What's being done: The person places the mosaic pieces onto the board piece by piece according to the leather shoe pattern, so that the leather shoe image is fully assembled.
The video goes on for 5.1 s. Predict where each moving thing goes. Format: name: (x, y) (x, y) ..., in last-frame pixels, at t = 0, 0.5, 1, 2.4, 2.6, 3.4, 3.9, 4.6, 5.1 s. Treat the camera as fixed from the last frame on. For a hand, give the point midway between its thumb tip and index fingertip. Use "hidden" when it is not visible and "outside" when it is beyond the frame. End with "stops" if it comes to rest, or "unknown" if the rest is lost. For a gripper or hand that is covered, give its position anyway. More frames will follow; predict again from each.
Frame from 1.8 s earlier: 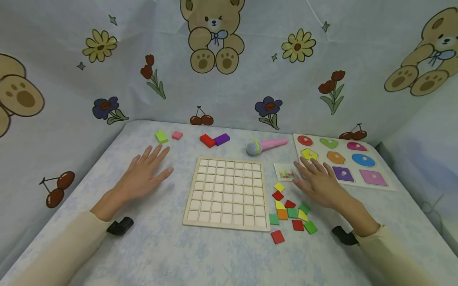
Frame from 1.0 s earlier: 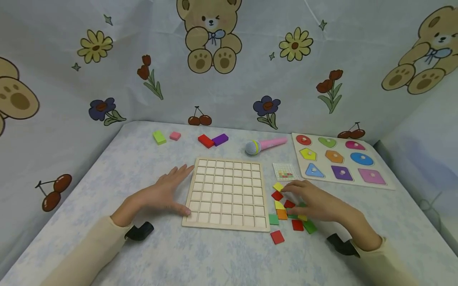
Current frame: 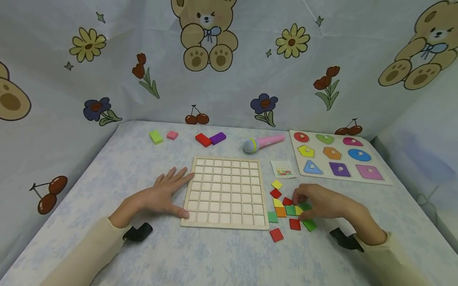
yellow quarter-circle tile: (298, 211) (298, 206) (287, 194) (205, 184) stops
yellow quarter-circle tile: (278, 203) (278, 203) (278, 203) (278, 203) (278, 203) (278, 203) (278, 203) (276, 203) (261, 194)
right hand: (299, 216) (298, 212) (287, 200) (209, 187) (210, 189) (251, 191) (279, 204) (279, 206) (263, 194)

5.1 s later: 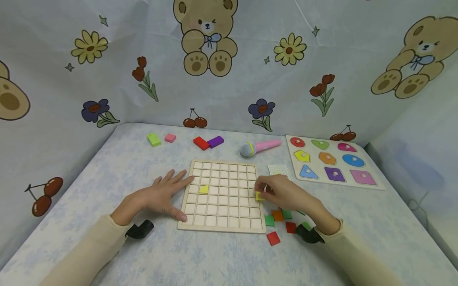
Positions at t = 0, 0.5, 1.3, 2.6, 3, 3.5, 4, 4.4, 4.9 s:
yellow quarter-circle tile: (259, 196) (234, 190) (224, 190) stops
right hand: (260, 196) (235, 188) (225, 189) (225, 191) (227, 194) (238, 203) (268, 194) (276, 189) (280, 193)

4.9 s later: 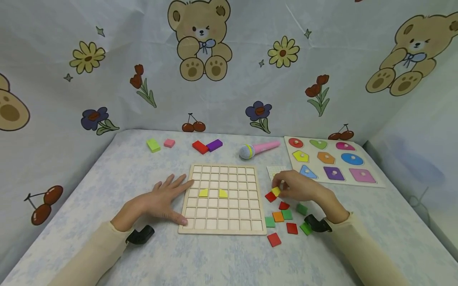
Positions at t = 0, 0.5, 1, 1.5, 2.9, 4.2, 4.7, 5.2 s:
yellow square tile: (276, 191) (275, 188) (252, 194) (228, 197) (213, 203) stops
right hand: (279, 194) (278, 191) (255, 194) (233, 196) (219, 203) (272, 218) (276, 219) (279, 221)

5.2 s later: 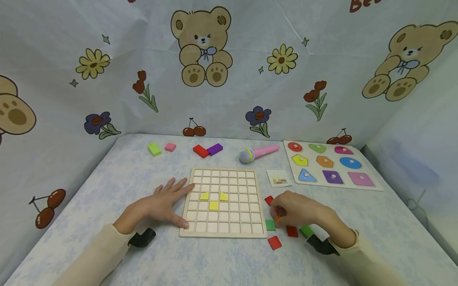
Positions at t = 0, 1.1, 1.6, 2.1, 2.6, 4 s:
orange square tile: (277, 219) (236, 203) (221, 201) (204, 205) stops
right hand: (279, 223) (239, 204) (221, 201) (207, 204) (205, 206) (244, 213)

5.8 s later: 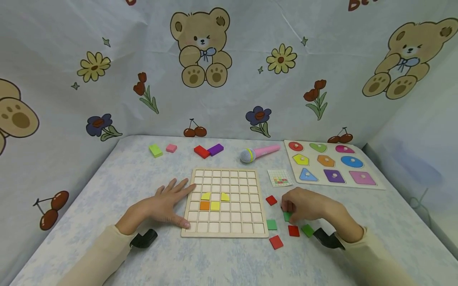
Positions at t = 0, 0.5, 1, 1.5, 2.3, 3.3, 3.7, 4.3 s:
green square tile: hidden hidden (302, 210) (298, 208) (242, 197) (204, 214) stops
right hand: (290, 221) (289, 219) (303, 214) (300, 212) (245, 199) (207, 214) (206, 216) (213, 225)

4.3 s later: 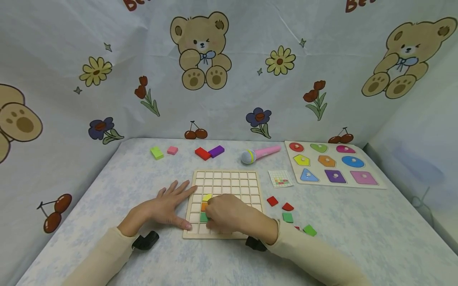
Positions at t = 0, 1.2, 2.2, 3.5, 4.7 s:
green square tile: (273, 225) (273, 225) (273, 224) (268, 216) (243, 210)
right hand: (214, 226) (247, 217) (274, 219) (273, 221) (245, 212)

